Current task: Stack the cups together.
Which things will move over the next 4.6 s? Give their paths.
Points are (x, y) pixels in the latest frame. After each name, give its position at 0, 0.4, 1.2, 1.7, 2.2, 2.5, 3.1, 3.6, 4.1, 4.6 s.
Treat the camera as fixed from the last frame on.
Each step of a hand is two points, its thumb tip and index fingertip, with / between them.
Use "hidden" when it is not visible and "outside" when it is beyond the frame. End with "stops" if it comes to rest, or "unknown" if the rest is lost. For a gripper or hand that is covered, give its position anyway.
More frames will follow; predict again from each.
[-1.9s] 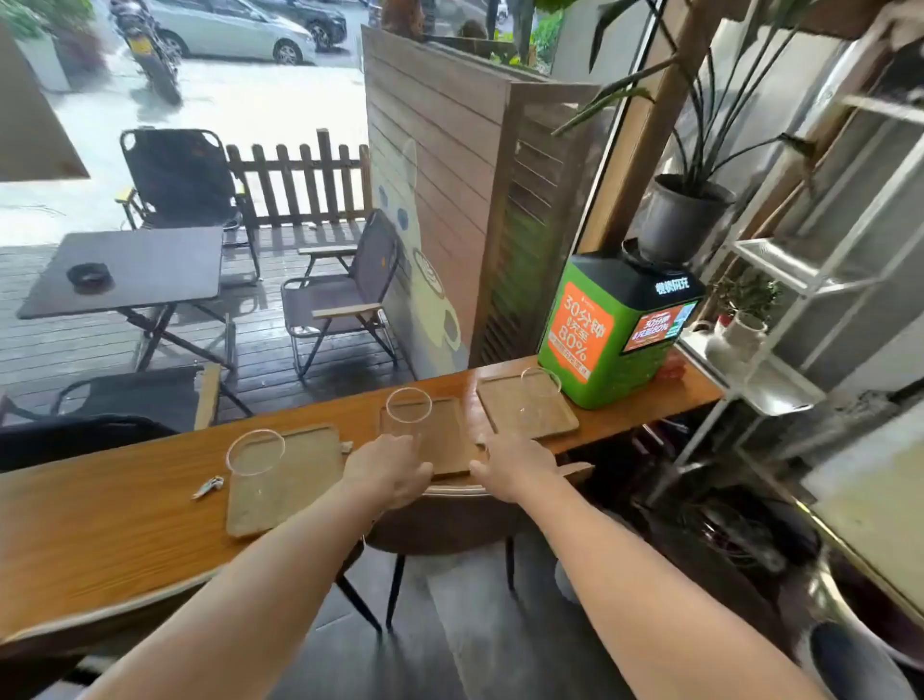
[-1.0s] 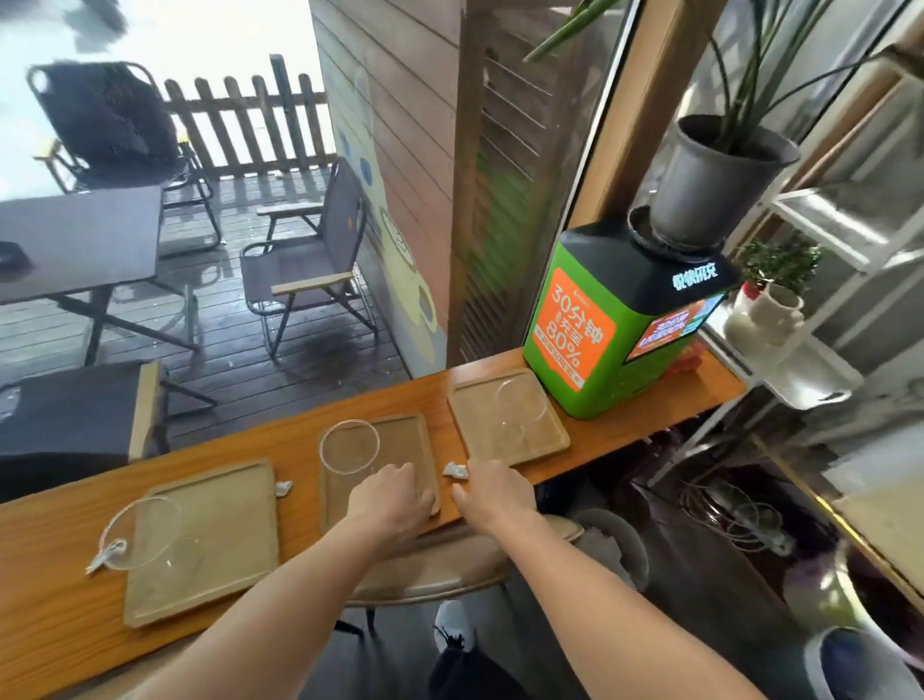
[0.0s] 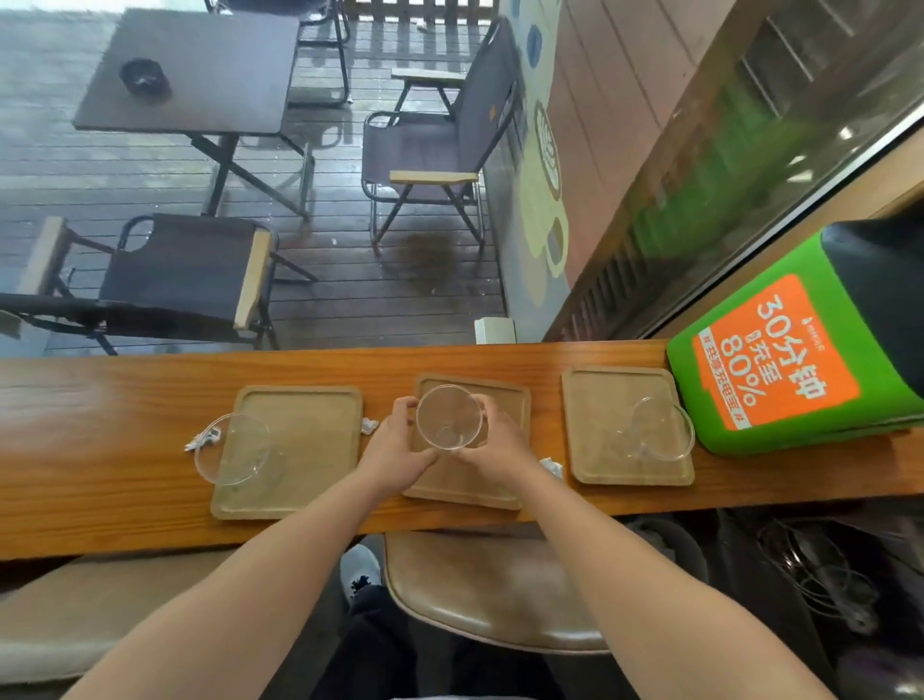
clear plastic cup: (449, 420) (429, 393) (277, 361) (177, 398) (201, 430) (222, 446) (235, 454) stops
left hand: (444, 449)/(419, 398) (424, 418)/(408, 370) (274, 393)/(241, 343) (174, 438)/(128, 386) (196, 470)/(157, 418) (213, 478)/(187, 434) (221, 481)/(215, 457) (199, 482)/(204, 457) (331, 371)/(324, 352) (596, 446)/(585, 430)
right hand: (441, 448)/(465, 397) (415, 426)/(441, 378) (277, 401)/(296, 345) (175, 440)/(201, 372) (203, 469)/(224, 391) (223, 482)/(238, 409) (249, 474)/(243, 434) (271, 456)/(274, 423) (402, 382)/(416, 376) (612, 455)/(622, 461)

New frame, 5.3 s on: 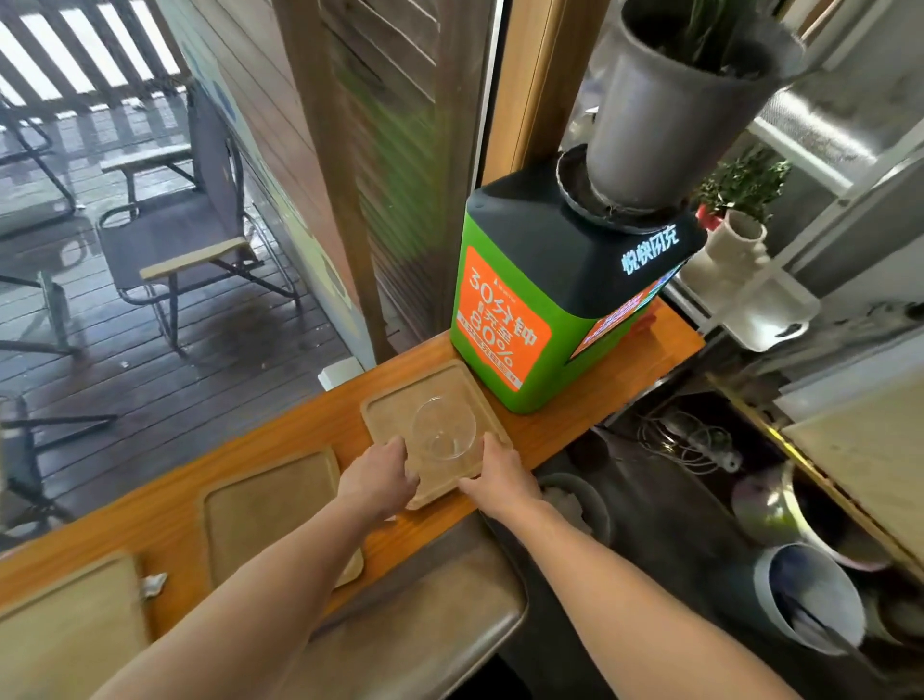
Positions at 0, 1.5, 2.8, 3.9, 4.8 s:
clear plastic cup: (443, 430) (46, 575) outside outside outside
left hand: (417, 468)/(407, 453) (72, 618)/(36, 547) outside outside outside
right hand: (456, 476)/(476, 443) (24, 652)/(91, 537) outside outside outside

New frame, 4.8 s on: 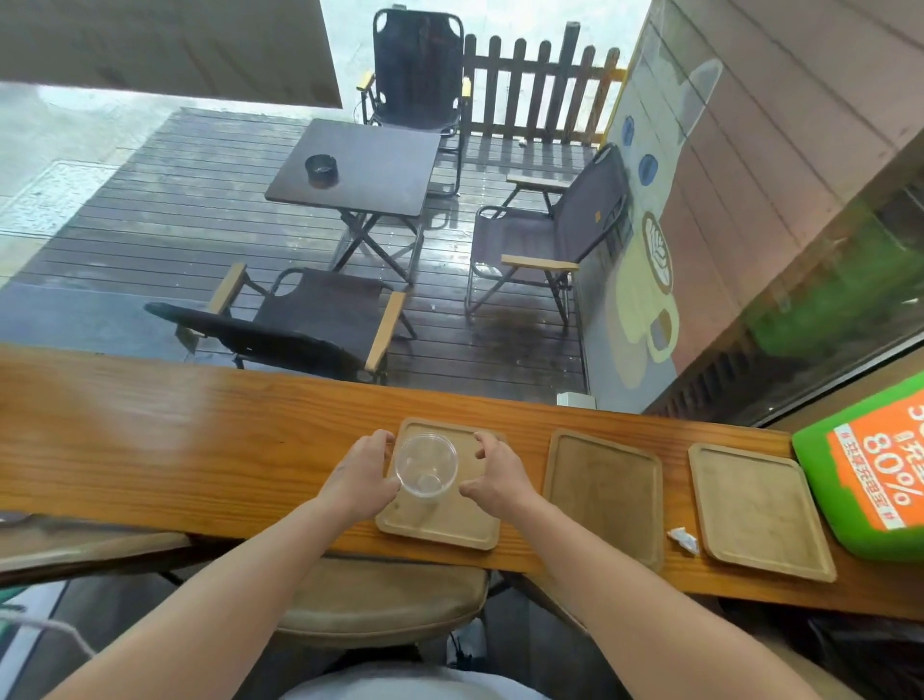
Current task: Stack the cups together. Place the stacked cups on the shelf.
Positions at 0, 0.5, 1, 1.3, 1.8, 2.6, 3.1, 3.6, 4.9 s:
clear plastic cup: (426, 469) (429, 471) (427, 462) (468, 450) (675, 533) outside hidden outside outside
clear plastic cup: (426, 473) (429, 475) (426, 466) (467, 454) (668, 539) outside hidden outside outside
clear plastic cup: (426, 466) (429, 469) (427, 459) (470, 447) (681, 523) outside hidden outside outside
left hand: (401, 479)/(395, 434) (403, 513)/(403, 475) (429, 488)/(435, 454) (462, 490)/(473, 444) (667, 585)/(678, 514) outside unknown
right hand: (457, 487)/(476, 433) (429, 509)/(448, 462) (412, 490)/(430, 453) (449, 488)/(466, 450) (623, 554)/(695, 520) outside unknown

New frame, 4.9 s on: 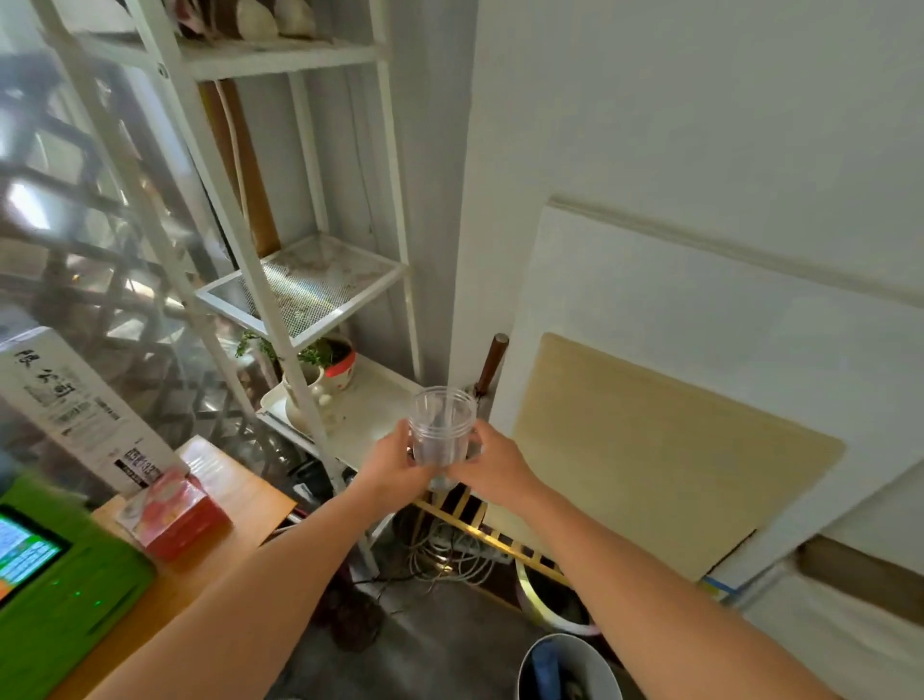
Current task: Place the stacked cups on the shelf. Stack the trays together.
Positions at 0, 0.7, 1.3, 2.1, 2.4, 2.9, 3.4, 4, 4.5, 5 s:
clear plastic cup: (442, 429) (391, 395) (387, 402) (385, 412) (385, 412) (385, 412) (385, 412) hidden hidden hidden
clear plastic cup: (442, 436) (391, 401) (388, 407) (386, 417) (386, 416) (386, 416) (386, 416) hidden hidden hidden
clear plastic cup: (442, 421) (390, 389) (386, 397) (384, 408) (385, 408) (385, 408) (385, 408) hidden hidden hidden
left hand: (453, 453)/(427, 422) (379, 419)/(375, 392) (384, 425)/(371, 406) (381, 430)/(370, 413) (377, 430)/(363, 425) (346, 434)/(342, 431) outside outside outside outside
right hand: (430, 466)/(448, 421) (382, 419)/(405, 396) (389, 420)/(406, 404) (396, 429)/(403, 412) (395, 424)/(406, 416) (372, 419)/(381, 420) (202, 656)/(217, 638) outside outside outside

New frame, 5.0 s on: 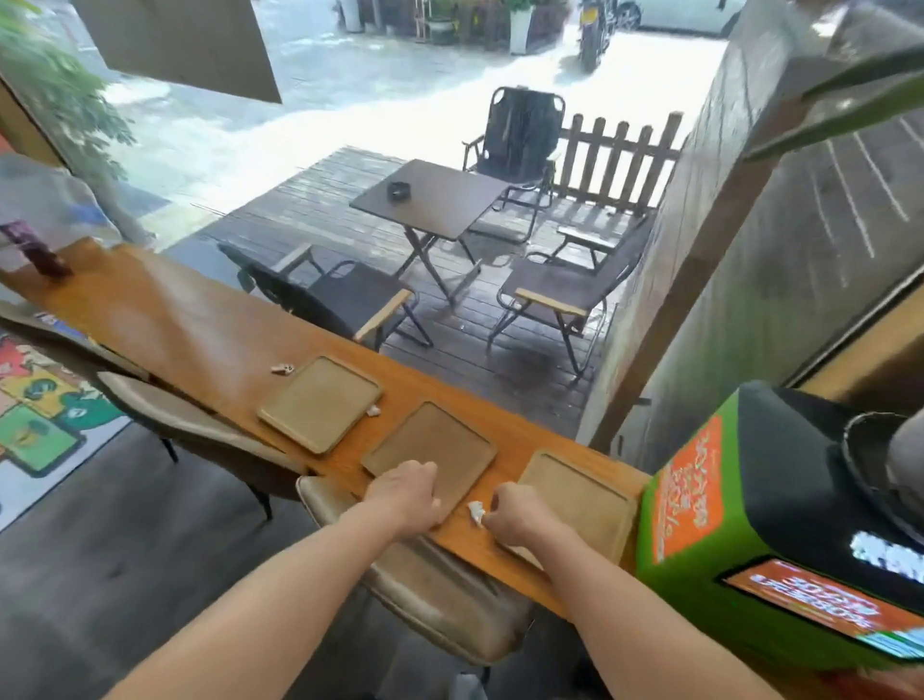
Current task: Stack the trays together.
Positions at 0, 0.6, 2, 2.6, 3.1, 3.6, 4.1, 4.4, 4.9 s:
darker square wooden tray: (432, 455) (432, 455) (426, 445) (351, 402) (330, 394) (323, 397) stops
left hand: (438, 496)/(431, 493) (393, 424)/(397, 418) (398, 412)/(378, 409) (320, 370)/(313, 370) (299, 365)/(293, 369) (284, 382)/(283, 377) (277, 388)/(286, 385) (279, 388)/(283, 389) (286, 383)/(283, 385)
right hand: (485, 510)/(494, 514) (445, 458)/(458, 464) (461, 441)/(473, 469) (376, 395)/(391, 421) (350, 388)/(370, 407) (322, 400)/(341, 412) (314, 410)/(346, 428) (312, 407)/(345, 427) (318, 394)/(346, 417)

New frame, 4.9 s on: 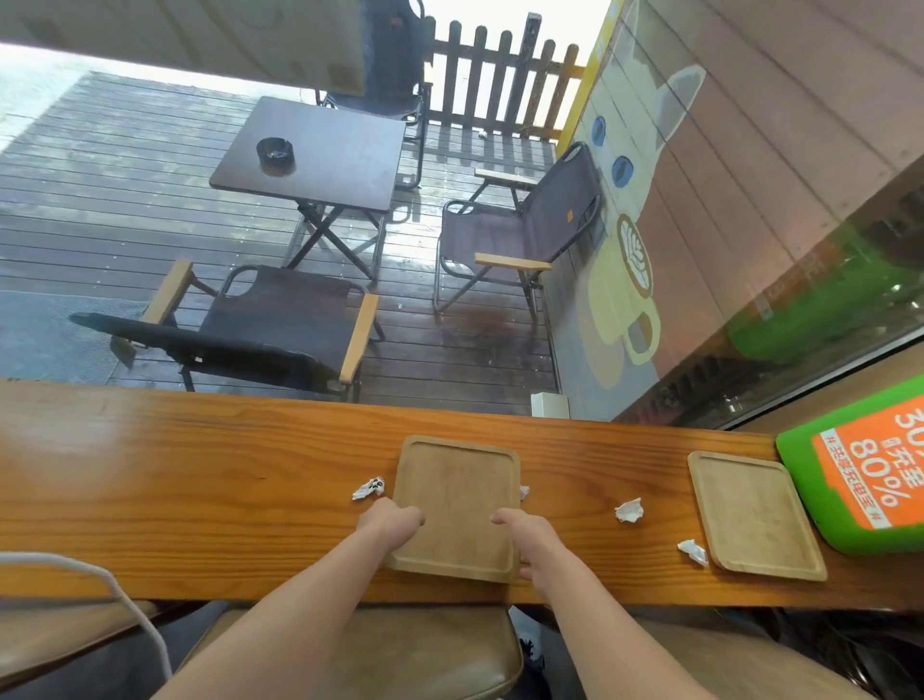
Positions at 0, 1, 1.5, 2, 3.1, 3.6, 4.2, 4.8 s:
light square wooden tray: (755, 515) (755, 515) (755, 515) (755, 515) (759, 512) (748, 529) (753, 527) (617, 578)
left hand: (417, 516)/(391, 513) (566, 541)/(555, 537) (707, 566)/(694, 559) (785, 604)/(775, 599) (756, 548)/(713, 524) (740, 532)/(697, 534) (750, 544)/(707, 526) (605, 628)/(548, 592)
right hand: (492, 517)/(516, 521) (600, 558)/(589, 562) (749, 568)/(742, 574) (850, 623)/(852, 635) (822, 570)/(830, 549) (807, 538)/(805, 550) (816, 549)/(806, 548) (688, 610)/(689, 602)

